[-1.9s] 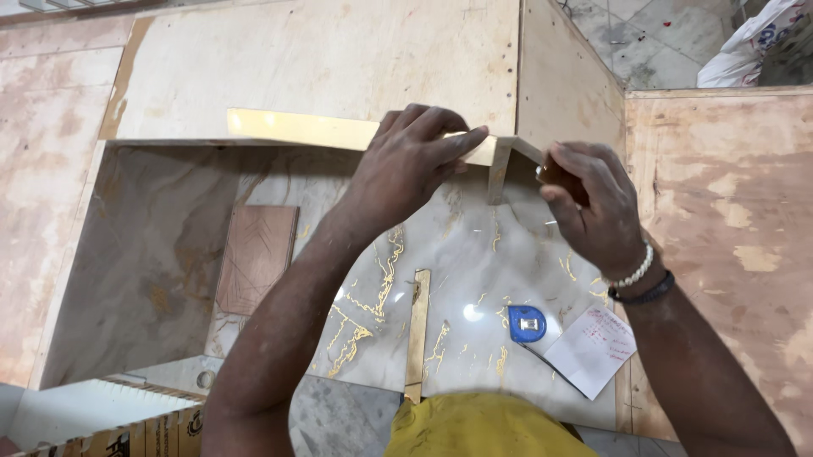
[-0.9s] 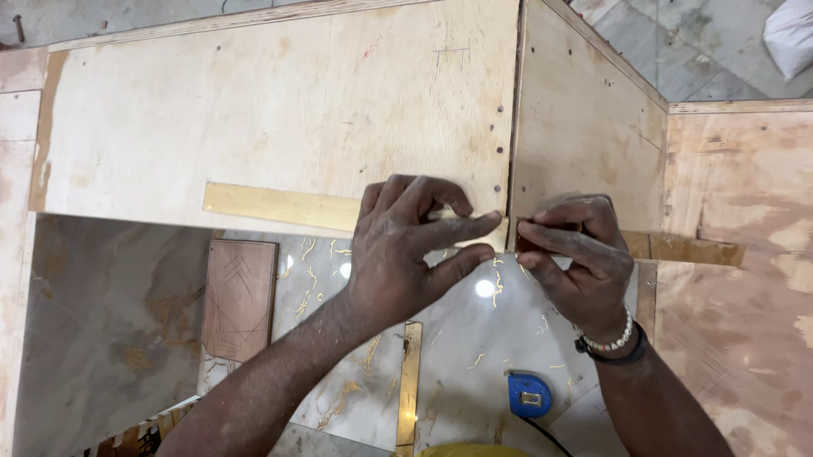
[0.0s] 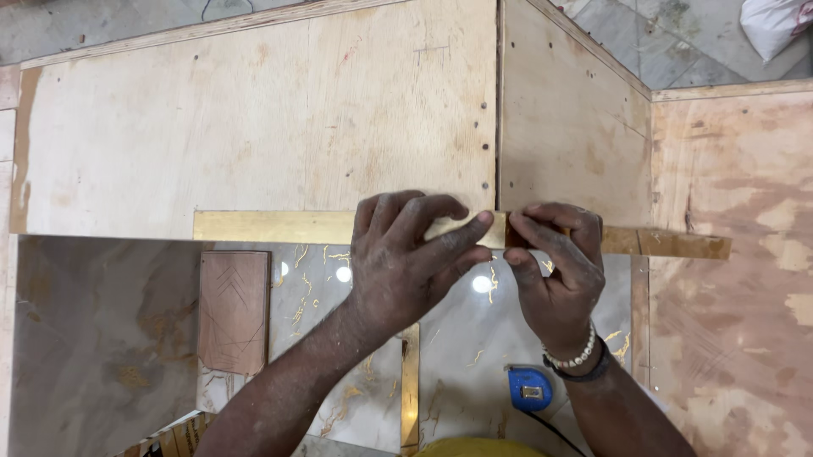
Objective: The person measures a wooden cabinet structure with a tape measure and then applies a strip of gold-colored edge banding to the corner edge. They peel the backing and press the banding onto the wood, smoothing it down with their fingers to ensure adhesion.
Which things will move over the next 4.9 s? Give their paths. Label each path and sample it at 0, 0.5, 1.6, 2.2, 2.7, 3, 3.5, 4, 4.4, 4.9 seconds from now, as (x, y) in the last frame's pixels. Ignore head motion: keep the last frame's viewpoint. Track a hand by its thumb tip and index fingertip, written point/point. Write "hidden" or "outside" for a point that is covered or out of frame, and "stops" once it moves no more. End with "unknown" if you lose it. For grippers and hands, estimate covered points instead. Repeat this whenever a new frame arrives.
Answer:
long bent gold edge banding strip: (495, 231) (494, 222) (502, 225) (500, 225) (499, 224) (507, 227) (510, 214) (506, 218) (498, 220) (493, 209)
left hand: (490, 260)/(491, 217) (486, 249)/(483, 214) (500, 246)/(499, 212) (498, 247)/(499, 215) (497, 248)/(498, 213) (506, 252)/(507, 216) (504, 239)/(504, 205) (490, 251)/(500, 215) (490, 253)/(514, 214) (484, 251)/(508, 228)
right hand: (499, 250)/(517, 215) (507, 246)/(528, 204) (509, 240)/(520, 213) (506, 241)/(517, 215) (504, 240)/(518, 220) (511, 237)/(522, 227) (527, 234)/(528, 213) (511, 237)/(520, 221) (502, 239)/(519, 219) (574, 242)/(598, 205)

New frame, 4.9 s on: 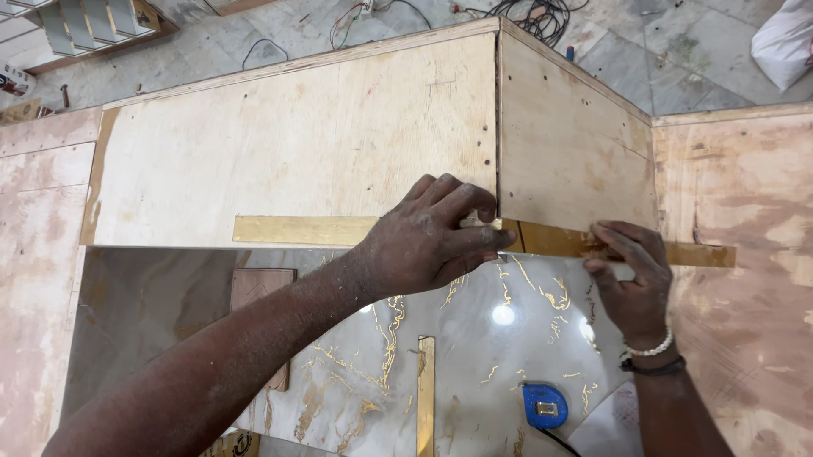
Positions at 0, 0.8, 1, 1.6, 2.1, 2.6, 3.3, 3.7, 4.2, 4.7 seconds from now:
left hand: (485, 264)/(505, 241) (490, 264)/(505, 241) (486, 262)/(502, 242) (488, 262)/(508, 240) (491, 263)/(510, 236) (493, 254)/(506, 236) (492, 259)/(504, 231) (496, 257)/(501, 230) (497, 255)/(501, 224) (498, 246)/(500, 224)
right hand: (576, 259)/(596, 224) (584, 262)/(595, 235) (583, 262)/(594, 235) (589, 258)/(598, 230) (587, 255)/(596, 229) (582, 250)/(587, 230) (543, 259)/(555, 231) (509, 263)/(529, 224) (517, 248)/(531, 221) (516, 244)/(531, 221)

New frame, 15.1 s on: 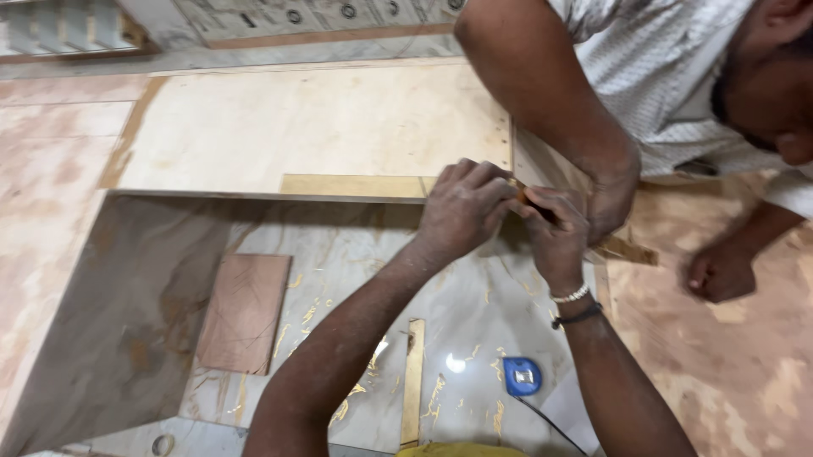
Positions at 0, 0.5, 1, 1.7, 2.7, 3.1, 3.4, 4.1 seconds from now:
left hand: (511, 203)/(506, 192) (515, 203)/(513, 191) (515, 204)/(510, 192) (512, 205)/(507, 195) (513, 207)/(516, 162) (516, 217)/(515, 169) (512, 209)/(512, 182) (508, 211)/(511, 176)

